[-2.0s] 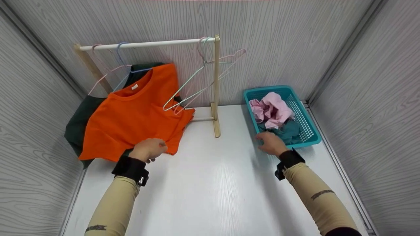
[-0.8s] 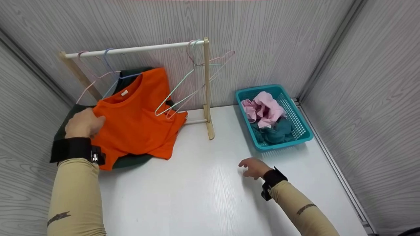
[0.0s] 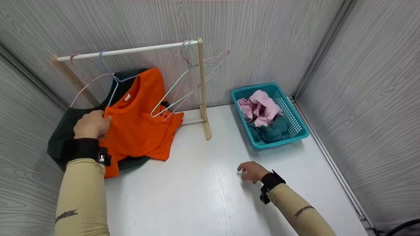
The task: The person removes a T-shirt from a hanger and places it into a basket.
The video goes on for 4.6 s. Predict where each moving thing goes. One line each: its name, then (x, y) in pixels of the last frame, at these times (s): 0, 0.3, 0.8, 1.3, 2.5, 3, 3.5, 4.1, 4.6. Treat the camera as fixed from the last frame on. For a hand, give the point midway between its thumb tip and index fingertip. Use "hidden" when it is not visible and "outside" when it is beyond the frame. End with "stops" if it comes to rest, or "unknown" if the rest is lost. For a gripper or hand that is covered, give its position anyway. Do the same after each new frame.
orange T-shirt: (140, 122) (139, 122) (133, 120) (128, 141) (135, 153) (170, 155) (198, 155) (204, 164) (204, 162)
blue hanger: (119, 81) (121, 82) (113, 75) (110, 108) (132, 135) (170, 135) (207, 123) (206, 132) (196, 140)
left hand: (106, 114) (107, 109) (92, 102) (78, 130) (97, 150) (135, 143) (173, 134) (202, 134) (191, 140)
right hand: (238, 172) (237, 174) (236, 175) (237, 175) (236, 174) (221, 150) (236, 129) (235, 130) (245, 134)

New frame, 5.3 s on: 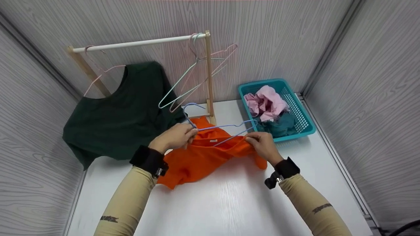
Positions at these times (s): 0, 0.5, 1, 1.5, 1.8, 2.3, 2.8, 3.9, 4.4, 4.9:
orange T-shirt: (207, 156) (205, 161) (208, 158) (208, 162) (203, 164) (203, 164) (203, 164) (203, 164) (203, 164) (199, 163)
blue hanger: (202, 130) (212, 126) (218, 126) (213, 122) (197, 124) (159, 129) (143, 105) (167, 72) stops
left hand: (194, 132) (204, 126) (213, 123) (209, 114) (193, 118) (153, 126) (138, 102) (161, 67) (153, 81) (147, 105)
right hand: (242, 134) (220, 144) (205, 160) (209, 171) (215, 169) (228, 166) (230, 166) (237, 169) (230, 161) (204, 167)

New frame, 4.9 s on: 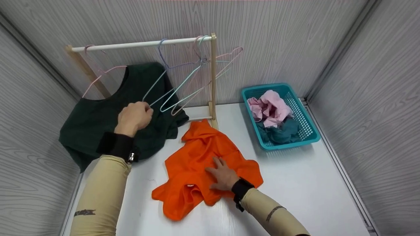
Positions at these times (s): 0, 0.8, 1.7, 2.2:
orange T-shirt: (200, 168) (212, 167) (214, 176) (222, 177)
left hand: (149, 108) (165, 158) (172, 164) (168, 166)
right hand: (205, 173) (219, 153) (215, 165) (226, 163)

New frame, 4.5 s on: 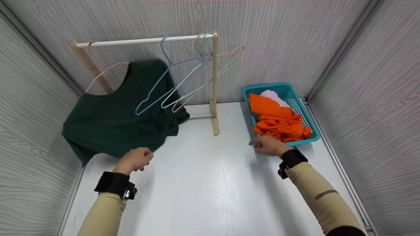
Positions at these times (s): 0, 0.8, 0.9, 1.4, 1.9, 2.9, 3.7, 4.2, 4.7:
dark green T-shirt: (122, 115) (122, 115) (122, 115) (127, 113) (130, 118) (125, 124) (131, 151) (133, 151) (163, 145)
pink hanger: (104, 72) (104, 72) (104, 72) (107, 70) (111, 71) (97, 75) (127, 125) (139, 128) (171, 126)
left hand: (150, 153) (86, 115) (84, 111) (80, 109) (89, 104) (73, 115) (89, 154) (104, 147) (128, 142)
right hand: (249, 145) (244, 164) (245, 165) (247, 167) (247, 168) (246, 170) (245, 172) (244, 169) (232, 141)

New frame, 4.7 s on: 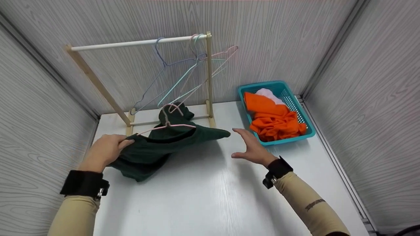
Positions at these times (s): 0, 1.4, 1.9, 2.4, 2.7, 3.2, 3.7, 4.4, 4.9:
dark green T-shirt: (161, 146) (205, 151) (204, 151) (204, 155) (203, 158) (208, 157) (205, 162) (198, 160) (198, 160)
pink hanger: (168, 127) (210, 133) (193, 137) (198, 135) (205, 135) (214, 133) (216, 131) (165, 131) (139, 127)
left hand: (126, 143) (205, 133) (186, 137) (186, 137) (194, 135) (207, 132) (209, 127) (158, 129) (133, 126)
right hand: (229, 139) (234, 133) (252, 135) (247, 139) (232, 143) (215, 159) (210, 167) (230, 164) (231, 165)

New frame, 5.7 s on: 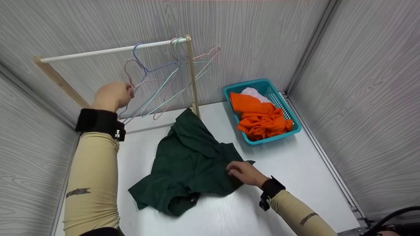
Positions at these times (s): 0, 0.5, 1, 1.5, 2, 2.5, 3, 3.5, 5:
dark green T-shirt: (187, 166) (187, 166) (187, 166) (187, 166) (187, 166) (191, 166) (205, 172) (203, 172) (221, 148)
pink hanger: (138, 90) (147, 69) (155, 67) (159, 76) stops
left hand: (129, 90) (139, 67) (147, 65) (149, 81) (134, 99) (150, 141) (158, 159) (163, 163) (162, 165)
right hand: (226, 167) (231, 169) (233, 171) (228, 172) (215, 167) (206, 181) (222, 168) (207, 179) (224, 124)

